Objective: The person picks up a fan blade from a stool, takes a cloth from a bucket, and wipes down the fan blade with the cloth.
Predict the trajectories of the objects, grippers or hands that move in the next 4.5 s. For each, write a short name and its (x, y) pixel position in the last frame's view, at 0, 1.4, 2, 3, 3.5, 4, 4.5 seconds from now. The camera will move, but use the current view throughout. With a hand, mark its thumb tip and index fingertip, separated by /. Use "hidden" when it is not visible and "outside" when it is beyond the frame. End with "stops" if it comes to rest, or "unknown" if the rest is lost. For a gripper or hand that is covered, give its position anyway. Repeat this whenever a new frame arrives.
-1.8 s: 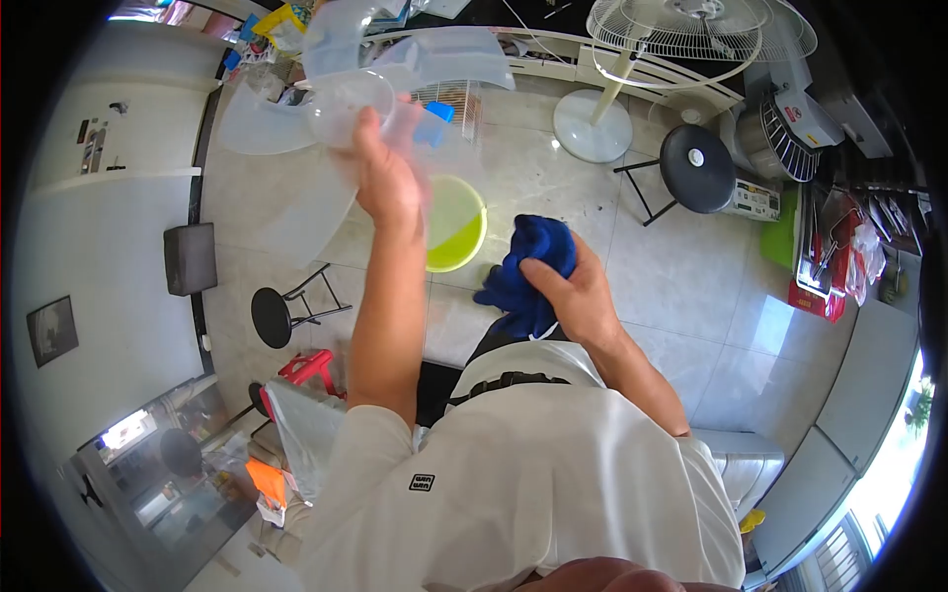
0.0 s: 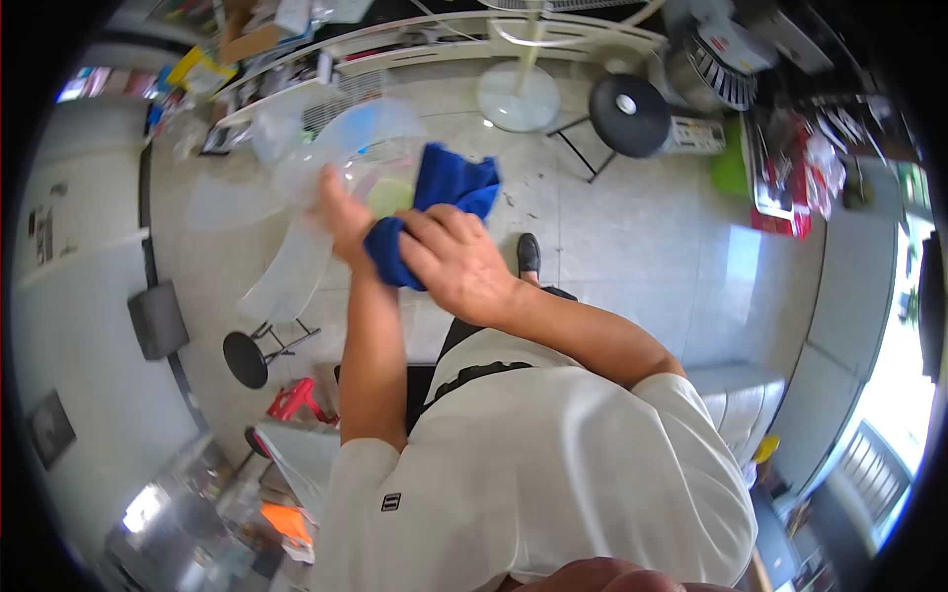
translucent plastic fan blade: (314, 175) (314, 242) (350, 163) (618, 192) (582, 108) (622, 140) (553, 85)
blue cloth: (437, 204) (620, 281) (635, 349) (657, 210) (666, 245) (646, 215) (651, 219)
left hand: (339, 173)/(345, 167) (319, 237)/(321, 236) (357, 159)/(358, 155) (619, 203)/(610, 176) (592, 123)/(572, 99) (630, 158)/(607, 122) (576, 102)/(535, 66)
right hand: (429, 267)/(406, 236) (633, 274)/(651, 265) (650, 344)/(660, 339) (655, 230)/(655, 207) (700, 226)/(662, 218) (647, 197)/(632, 192) (681, 203)/(652, 190)

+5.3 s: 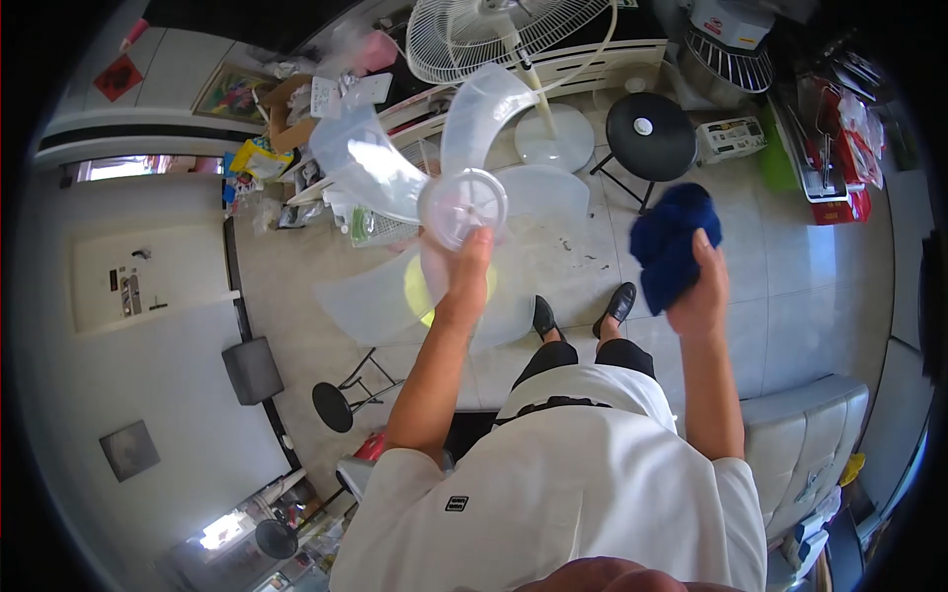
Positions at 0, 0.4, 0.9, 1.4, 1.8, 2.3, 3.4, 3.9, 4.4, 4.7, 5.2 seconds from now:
translucent plastic fan blade: (464, 209) (508, 211) (511, 212) (533, 252) (543, 224) (595, 226) (471, 227) (487, 243) (500, 230) (460, 222) (516, 241)
blue cloth: (671, 246) (544, 228) (565, 235) (631, 192) (589, 271) (579, 286) (609, 291) (597, 245) (547, 292) (592, 300) (541, 237)
left hand: (486, 232)/(456, 195) (540, 246)/(520, 202) (528, 248)/(517, 207) (545, 291)/(542, 243) (530, 247)/(548, 206) (504, 284)/(488, 235) (453, 239)/(463, 208) (470, 247)/(482, 222) (484, 238)/(484, 207) (451, 231)/(458, 203) (494, 238)/(512, 209)
right hand: (690, 233)/(673, 211) (538, 276)/(536, 234) (562, 252)/(561, 227) (646, 190)/(642, 169) (616, 249)/(590, 230) (630, 251)/(596, 235) (632, 282)/(611, 257) (612, 264)/(611, 236) (543, 309)/(561, 291) (584, 318)/(597, 304) (574, 252)/(550, 224)

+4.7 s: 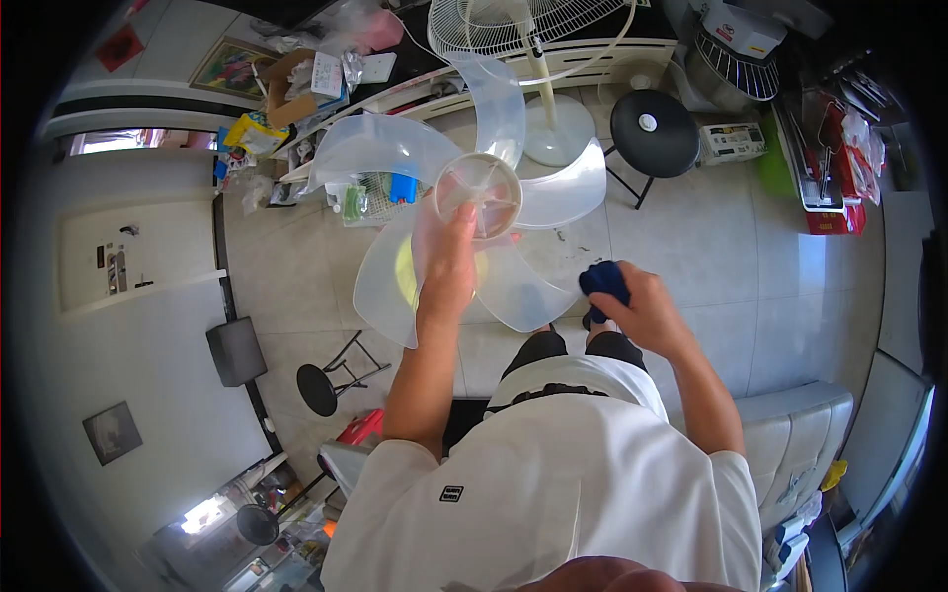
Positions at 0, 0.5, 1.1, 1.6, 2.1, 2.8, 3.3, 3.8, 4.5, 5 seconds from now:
translucent plastic fan blade: (477, 195) (533, 218) (510, 219) (533, 229) (541, 231) (536, 210) (539, 213) (517, 199) (535, 213) (543, 221)
blue cloth: (601, 286) (562, 215) (600, 249) (567, 242) (564, 248) (554, 280) (565, 227) (560, 263) (551, 270) (546, 261)
left hand: (469, 203)/(474, 176) (516, 212)/(529, 187) (495, 217)/(512, 199) (524, 229)/(527, 212) (533, 235)/(529, 207) (530, 221)/(530, 193) (525, 219)/(535, 196) (501, 205)/(511, 181) (499, 231)/(521, 188) (519, 245)/(521, 188)
right hand: (593, 303)/(606, 290) (594, 233)/(572, 203) (616, 252)/(593, 232) (591, 271)/(567, 245) (586, 275)/(564, 247) (560, 278)/(538, 248) (587, 251)/(566, 220) (574, 276)/(554, 259) (558, 272)/(530, 249) (561, 262)/(544, 242)

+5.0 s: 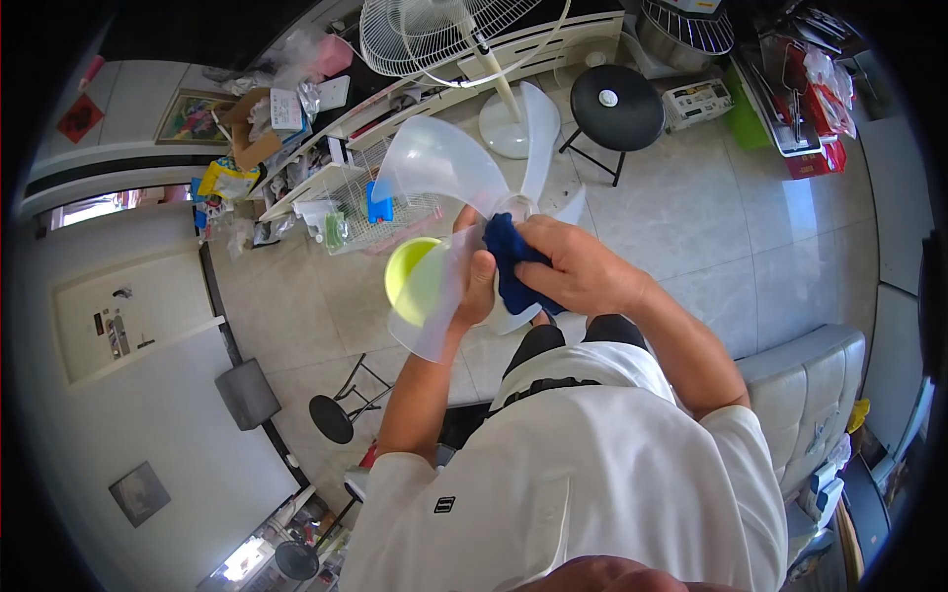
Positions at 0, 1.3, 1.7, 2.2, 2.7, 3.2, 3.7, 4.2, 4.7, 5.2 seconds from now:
translucent plastic fan blade: (504, 222) (509, 254) (502, 239) (494, 232) (475, 234) (492, 260) (488, 263) (478, 248) (492, 267) (506, 261)
blue cloth: (514, 262) (567, 272) (530, 221) (577, 223) (595, 192) (585, 206) (535, 219) (584, 145) (605, 84) (458, 155)
left hand: (481, 252)/(477, 193) (504, 216)/(507, 223) (486, 185)/(504, 213) (472, 194)/(495, 214) (441, 194)/(480, 206) (450, 222)/(487, 223) (455, 236)/(483, 230) (455, 249)/(470, 232) (496, 261)/(501, 247) (517, 258)/(515, 255)
right hand: (528, 260)/(509, 243) (567, 263)/(542, 250) (564, 228)/(534, 215) (580, 208)/(554, 194) (601, 200)/(591, 167) (583, 205)/(591, 176) (559, 229)/(570, 201) (599, 106)/(579, 110) (630, 41)/(606, 37) (486, 81)/(467, 74)

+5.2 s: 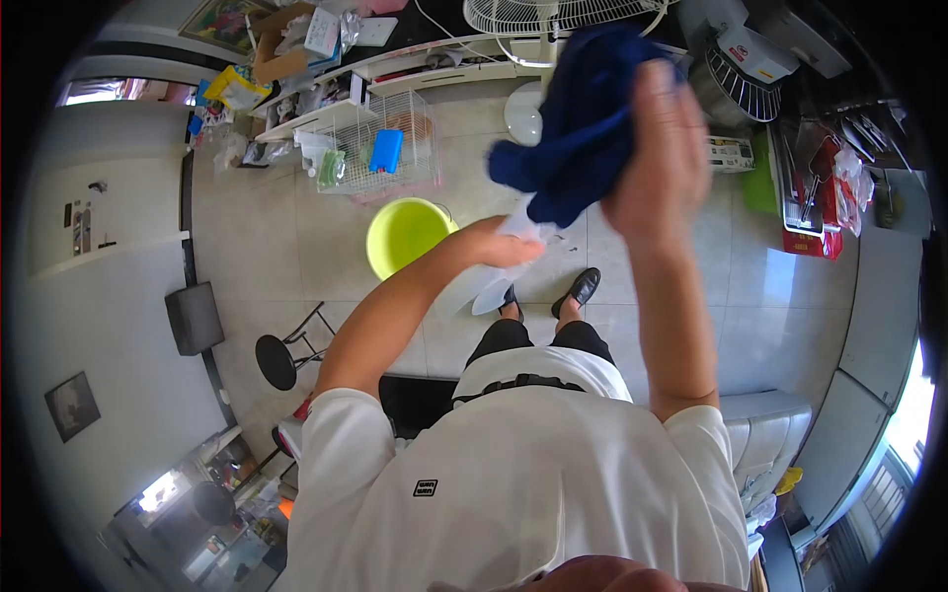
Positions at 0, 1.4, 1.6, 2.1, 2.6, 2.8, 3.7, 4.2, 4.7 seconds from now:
translucent plastic fan blade: (521, 244) (497, 197) (539, 191) (610, 214) (584, 182) (577, 181) (560, 175) (574, 161) (582, 149)
blue cloth: (584, 126) (622, 298) (638, 265) (669, 199) (651, 230) (634, 210) (591, 193) (606, 229) (601, 196)
left hand: (536, 244)/(530, 241) (481, 215)/(499, 188) (523, 202)/(535, 186) (608, 218)/(599, 218) (574, 197)/(572, 190) (567, 195)/(568, 188) (540, 191)/(544, 179) (552, 183)/(555, 172) (566, 173)/(567, 157)
right hand: (650, 75)/(622, 58) (652, 281)/(645, 268) (645, 271)/(640, 242) (658, 229)/(647, 207) (654, 229)/(634, 208) (642, 225)/(627, 192) (603, 219)/(592, 202) (609, 206)/(590, 195) (589, 221)/(584, 194)

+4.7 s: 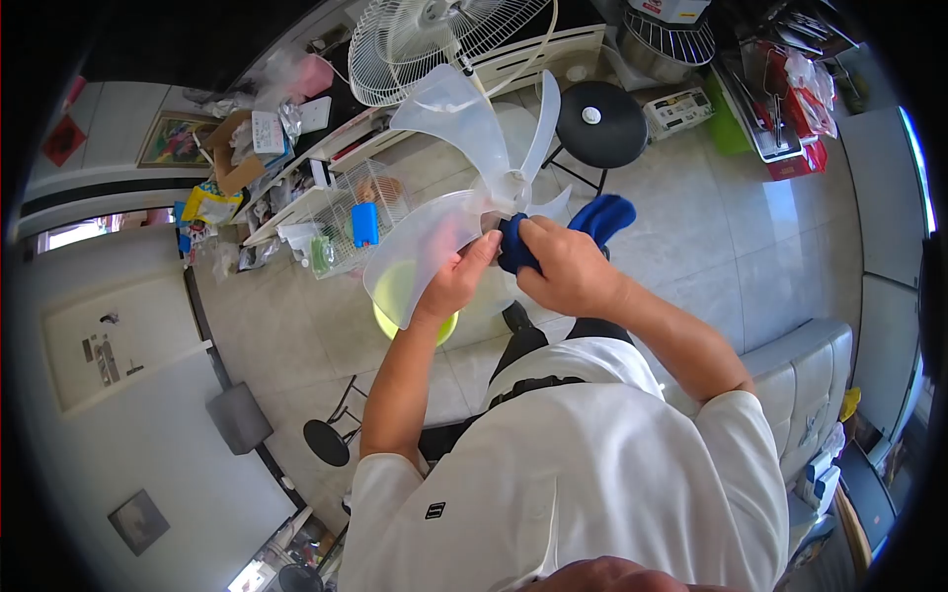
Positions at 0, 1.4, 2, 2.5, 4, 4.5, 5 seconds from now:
translucent plastic fan blade: (504, 204) (473, 219) (468, 215) (446, 209) (457, 211) (484, 221) (502, 234)
blue cloth: (541, 237) (549, 275) (553, 248) (563, 234) (511, 233) (515, 275) (531, 242)
left hand: (495, 235)/(494, 216) (468, 247)/(470, 235) (461, 250)/(457, 226) (437, 236)/(431, 210) (455, 245)/(451, 227) (481, 266)/(467, 247) (491, 270)/(482, 254)
right hand: (537, 266)/(525, 241) (564, 275)/(552, 265) (554, 230)/(536, 215) (581, 221)/(566, 201) (521, 257)/(510, 248) (505, 266)/(493, 259) (537, 285)/(529, 273)

